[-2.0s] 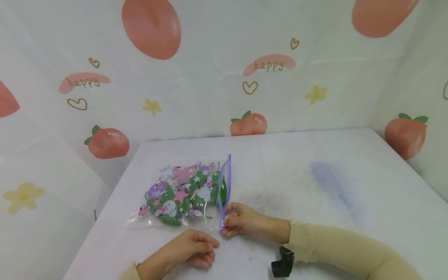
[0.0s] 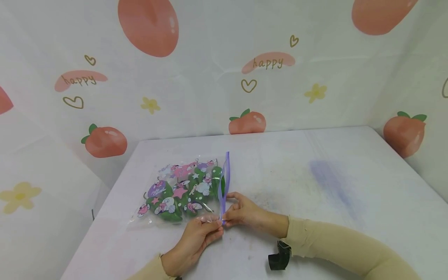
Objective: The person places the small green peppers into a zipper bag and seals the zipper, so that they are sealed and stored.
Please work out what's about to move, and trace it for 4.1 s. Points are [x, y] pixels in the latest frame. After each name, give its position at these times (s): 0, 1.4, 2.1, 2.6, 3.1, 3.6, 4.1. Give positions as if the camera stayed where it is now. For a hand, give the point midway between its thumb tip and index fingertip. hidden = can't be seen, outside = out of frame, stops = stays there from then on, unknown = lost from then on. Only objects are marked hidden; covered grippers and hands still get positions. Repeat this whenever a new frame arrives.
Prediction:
clear printed zipper bag of green peppers: [184, 191] [184, 191] [189, 191] [190, 191] [191, 191] [205, 188] [223, 184]
left hand: [220, 223] [218, 223] [220, 229] [221, 229] [221, 225] [210, 218] [161, 171]
right hand: [222, 208] [224, 175] [230, 157] [233, 152] [232, 162] [242, 157] [258, 152]

